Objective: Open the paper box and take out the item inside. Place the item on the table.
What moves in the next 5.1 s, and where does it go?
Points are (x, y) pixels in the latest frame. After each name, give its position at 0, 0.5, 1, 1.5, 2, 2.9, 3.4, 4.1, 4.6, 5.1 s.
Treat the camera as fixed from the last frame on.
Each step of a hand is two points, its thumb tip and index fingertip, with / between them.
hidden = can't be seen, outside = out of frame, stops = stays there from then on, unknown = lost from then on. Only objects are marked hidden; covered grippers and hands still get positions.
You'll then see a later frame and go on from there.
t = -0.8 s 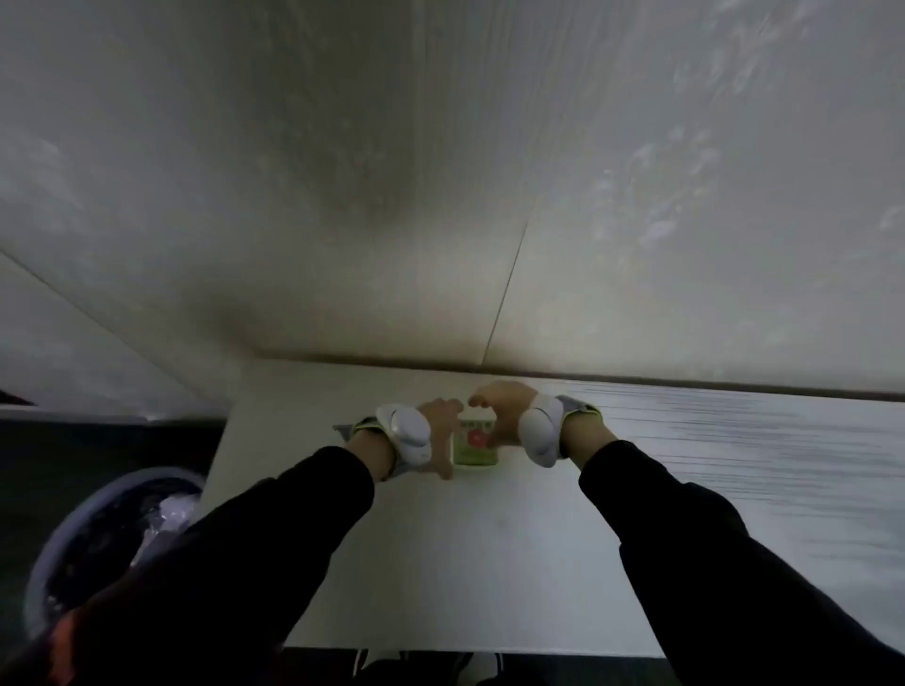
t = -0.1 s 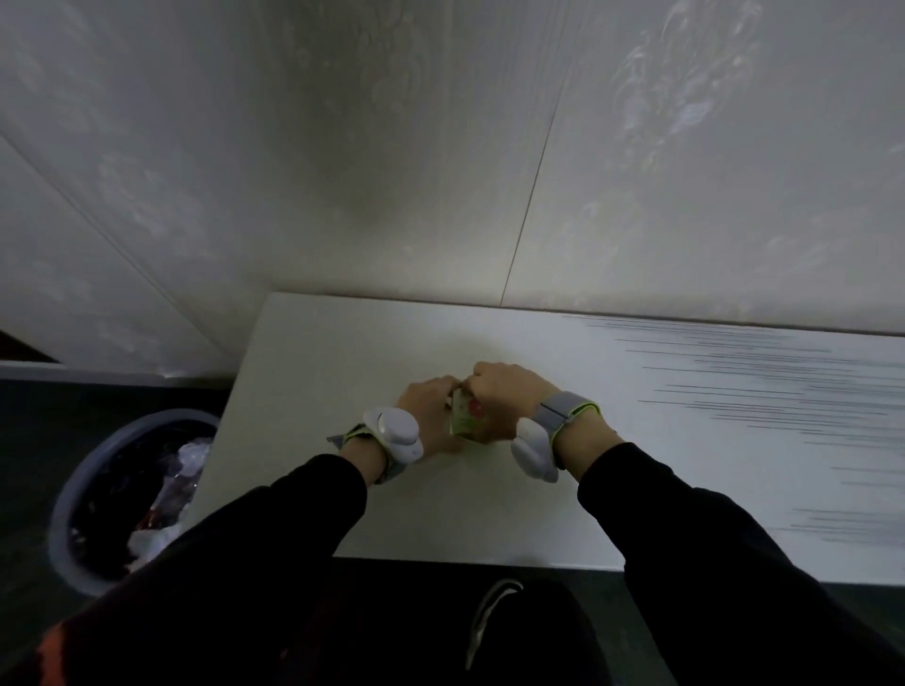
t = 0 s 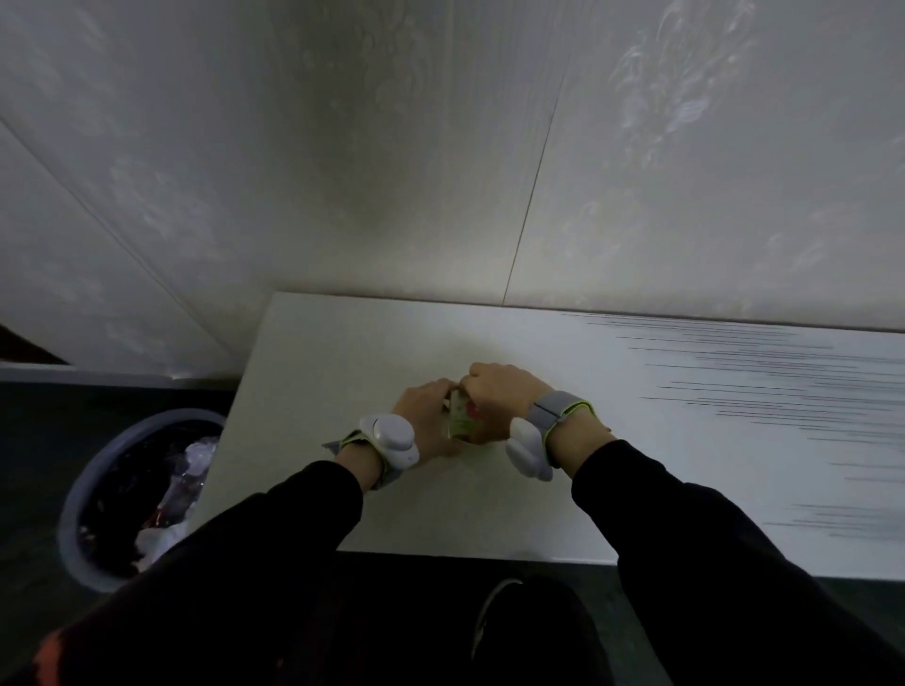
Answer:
small green paper box: (461, 416) (470, 418) (474, 415) (470, 422) (458, 420) (359, 372) stops
pale green flower-shaped item: hidden hidden hidden (470, 432) (472, 424) (476, 408) (475, 416) stops
translucent wrapping paper: hidden hidden hidden (470, 415) (461, 419) (478, 393) (473, 398) (469, 408) (470, 452) (476, 456)
left hand: (470, 434)/(461, 399) (472, 448)/(449, 386) (473, 418)/(473, 377) (441, 425)/(452, 376) (461, 443)/(457, 375) (373, 405)/(337, 342) (376, 397)/(342, 339) (454, 397)/(446, 380) (442, 437)/(452, 377) (473, 475)/(448, 375)
right hand: (460, 419)/(469, 399) (463, 358)/(488, 379) (475, 406)/(499, 393) (508, 414)/(511, 398) (458, 431)/(455, 404) (480, 389)/(485, 391) (483, 359)/(484, 363) (500, 392)/(493, 408) (513, 429)/(497, 390) (499, 445)/(502, 385)

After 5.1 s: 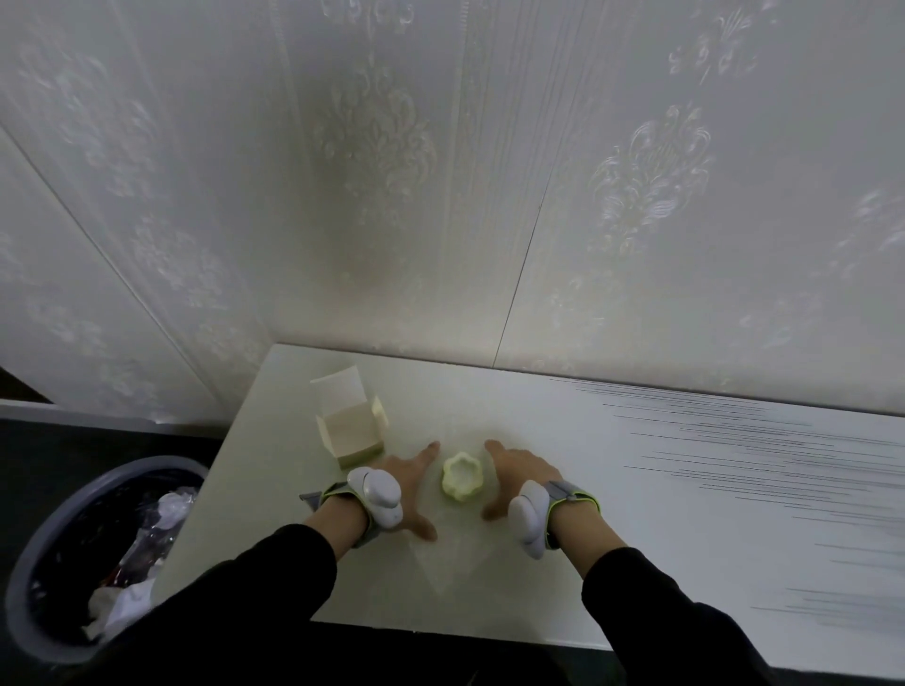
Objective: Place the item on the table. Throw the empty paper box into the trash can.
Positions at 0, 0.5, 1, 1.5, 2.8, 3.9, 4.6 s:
small green paper box: (351, 429) (351, 429) (351, 429) (351, 429) (351, 429) (385, 449) (334, 444)
pale green flower-shaped item: (462, 477) (469, 474) (597, 464) (609, 466) (602, 471) stops
translucent wrapping paper: (457, 521) (457, 521) (457, 521) (457, 521) (397, 419) hidden hidden
left hand: (455, 541)/(436, 434) (443, 530)/(434, 432) (451, 544)/(438, 436) (462, 478)/(451, 465) (314, 399)/(292, 363) (395, 471)/(386, 426) (324, 453)/(328, 410)
right hand: (484, 509)/(489, 447) (467, 487)/(475, 454) (589, 472)/(605, 456) (595, 460)/(611, 432) (390, 411)/(383, 411) (402, 456)/(402, 441) (410, 439)/(402, 447)

